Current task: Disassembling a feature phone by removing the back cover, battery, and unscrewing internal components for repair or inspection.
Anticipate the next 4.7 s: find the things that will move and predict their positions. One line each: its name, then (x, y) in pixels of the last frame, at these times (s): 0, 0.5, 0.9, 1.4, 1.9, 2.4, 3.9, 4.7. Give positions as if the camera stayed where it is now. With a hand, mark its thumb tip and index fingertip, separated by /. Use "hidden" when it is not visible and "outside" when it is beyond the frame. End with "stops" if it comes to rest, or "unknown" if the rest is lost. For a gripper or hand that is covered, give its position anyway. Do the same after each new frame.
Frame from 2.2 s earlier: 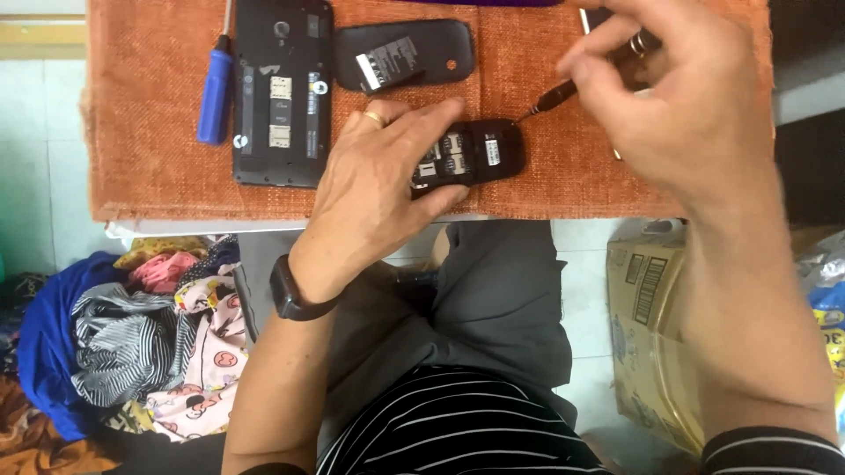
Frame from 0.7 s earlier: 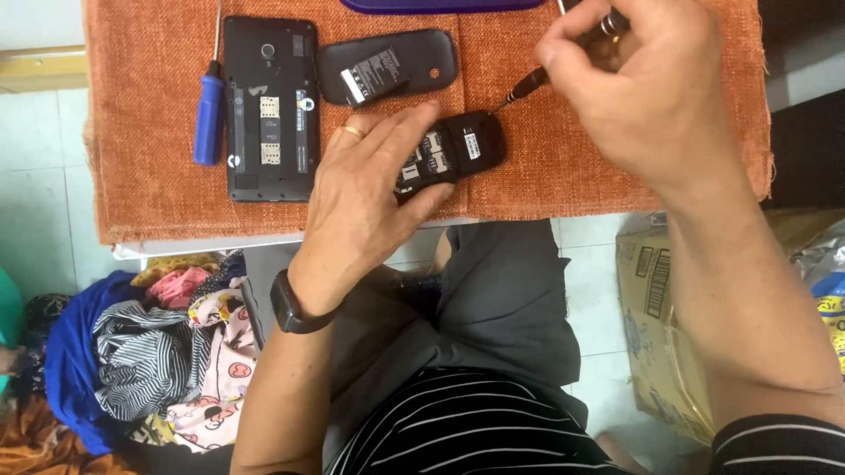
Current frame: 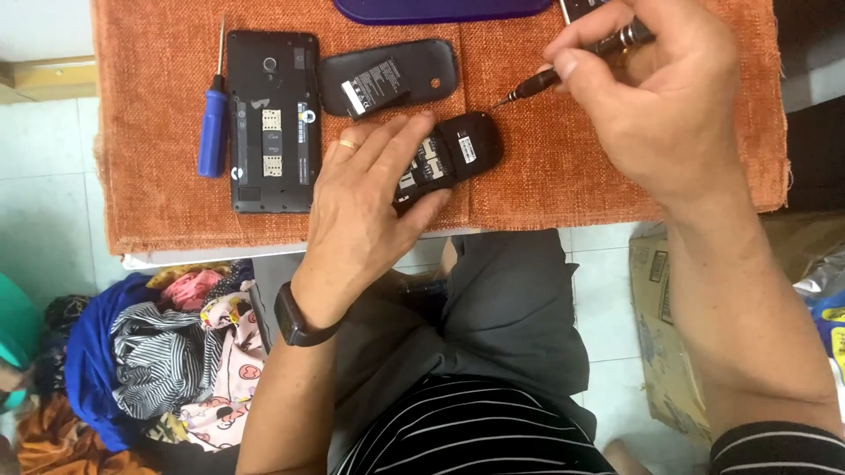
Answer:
black precision screwdriver: (574, 66) (576, 71) (573, 74) (566, 74) (564, 72) (527, 56) (536, 57) (522, 57)
right hand: (567, 48)/(558, 49) (570, 49)/(566, 36) (568, 60)/outside (560, 58)/outside (558, 54)/outside (533, 28)/outside (527, 28)/outside (524, 21)/outside

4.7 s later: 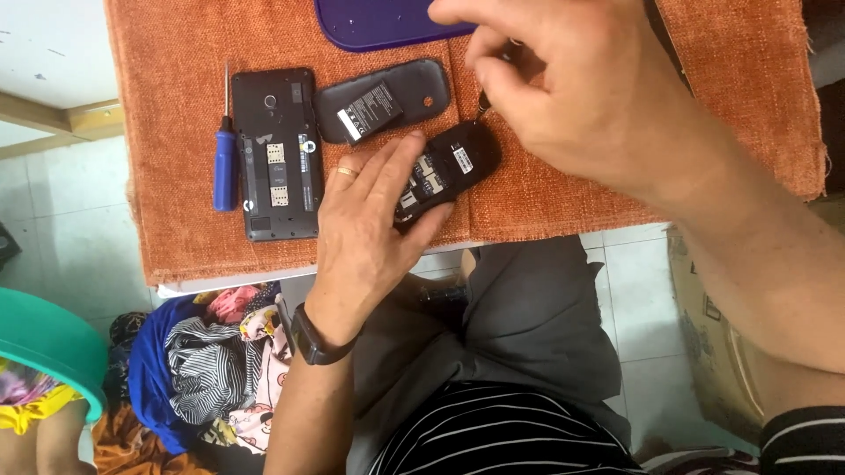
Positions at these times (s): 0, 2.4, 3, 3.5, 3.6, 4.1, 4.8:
black precision screwdriver: (498, 77) outside outside outside outside outside outside
blue-handled screwdriver: (226, 146) (387, 74) (406, 7) outside (410, 1) (386, 24) (381, 28)
left hand: (446, 200)/(419, 134) (382, 93)/(395, 43) (397, 22)/outside (398, 17)/outside (398, 16)/outside (378, 40)/outside (381, 48)/outside
right hand: (495, 41)/(438, 12) outside outside outside outside outside outside

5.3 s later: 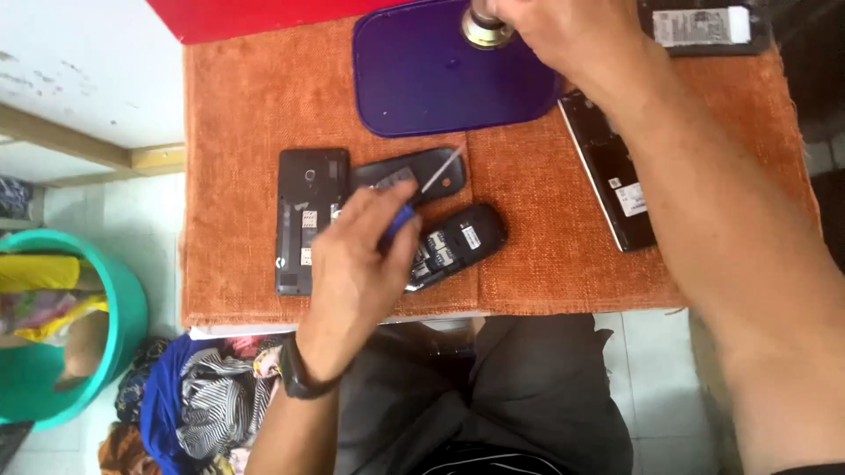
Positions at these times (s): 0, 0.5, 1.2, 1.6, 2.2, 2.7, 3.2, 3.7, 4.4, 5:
black precision screwdriver: (590, 90) (665, 104) (637, 212) (575, 242) (575, 238) (563, 244) (543, 216) (538, 231) (545, 238) (549, 237)
blue-handled screwdriver: (411, 208) (394, 246) (413, 223) (412, 230) (421, 231) (422, 232) (425, 232) (425, 233) (423, 232) (422, 210)
left hand: (413, 219)/(411, 183) (395, 256)/(391, 230) (399, 256)/(418, 231) (465, 282)/(424, 231) (462, 278)/(434, 236) (463, 280)/(435, 236) (463, 278)/(435, 235) (463, 277)/(435, 236) (458, 279)/(433, 235) (471, 286)/(446, 209)

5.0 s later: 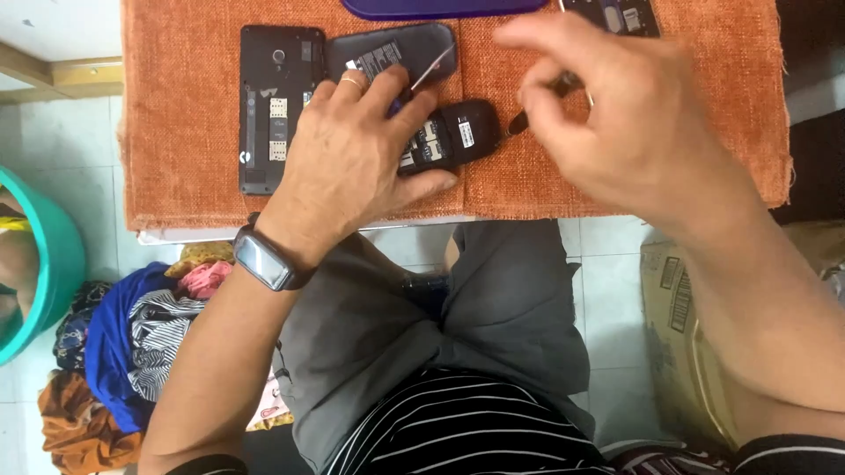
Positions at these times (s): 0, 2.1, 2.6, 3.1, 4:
black precision screwdriver: (544, 100) hidden hidden (550, 112) (550, 119)
blue-handled screwdriver: (403, 96) (380, 101) stops
right hand: (548, 77)/(502, 37) (537, 102)/(535, 57) (532, 97)/(532, 61) (551, 104)/(528, 63) (535, 91)/(529, 94)

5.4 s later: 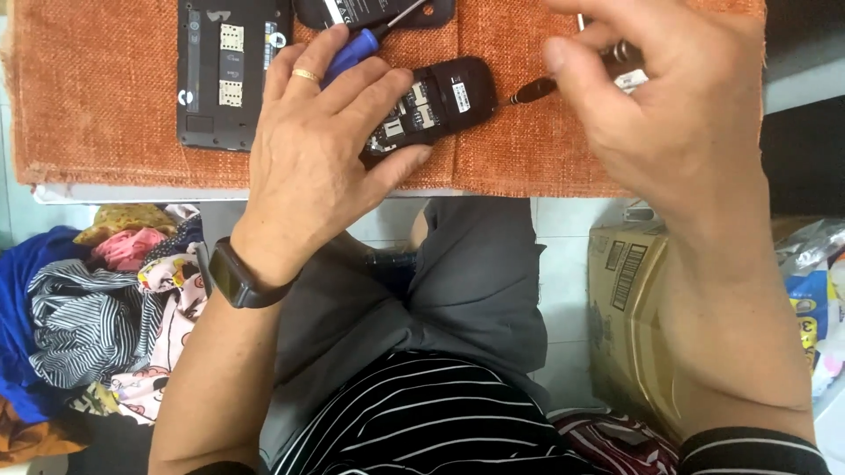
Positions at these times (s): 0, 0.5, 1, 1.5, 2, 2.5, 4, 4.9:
black precision screwdriver: (570, 75) (564, 83) (567, 87) (578, 86) (571, 74) (565, 81) (577, 79) (587, 88)
right hand: (572, 43)/(553, 13) (567, 53)/(540, 11) (578, 84)/(539, 3) (564, 71)/outside (543, 73)/(571, 23) (578, 86)/outside (575, 55)/outside (569, 80)/outside

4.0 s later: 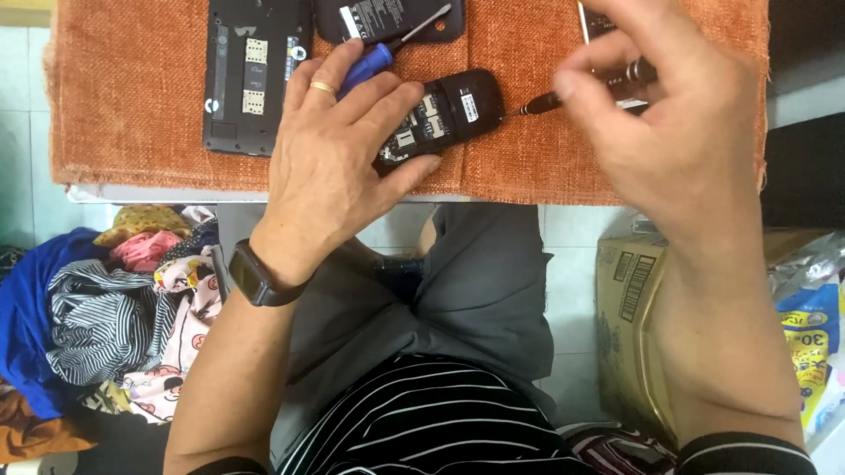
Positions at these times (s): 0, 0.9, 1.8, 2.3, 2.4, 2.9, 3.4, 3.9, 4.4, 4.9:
black precision screwdriver: (581, 90) (590, 98) (593, 98) (594, 96) (592, 96) (618, 96) (600, 100) (599, 93) (626, 112) (591, 56)
blue-handled screwdriver: (379, 55) (379, 55) (379, 55) (379, 55) (379, 55) (385, 53) (426, 99) (430, 117) (434, 88) (451, 60)
left hand: (438, 155)/(415, 87) (435, 156)/(412, 89) (437, 155)/(410, 87) (436, 156)/(410, 86) (437, 155)/(411, 86) (381, 79)/(372, 34) (417, 118)/(431, 72) (409, 138)/(428, 90) (427, 104)/(433, 72) (431, 72)/(446, 48)
right hand: (579, 67)/outside (574, 91)/outside (579, 88)/outside (575, 86)/outside (578, 88)/outside (617, 87)/(651, 21) (607, 99)/(620, 53) (596, 109)/(625, 49) (667, 93)/(708, 47) (562, 30)/(588, 6)

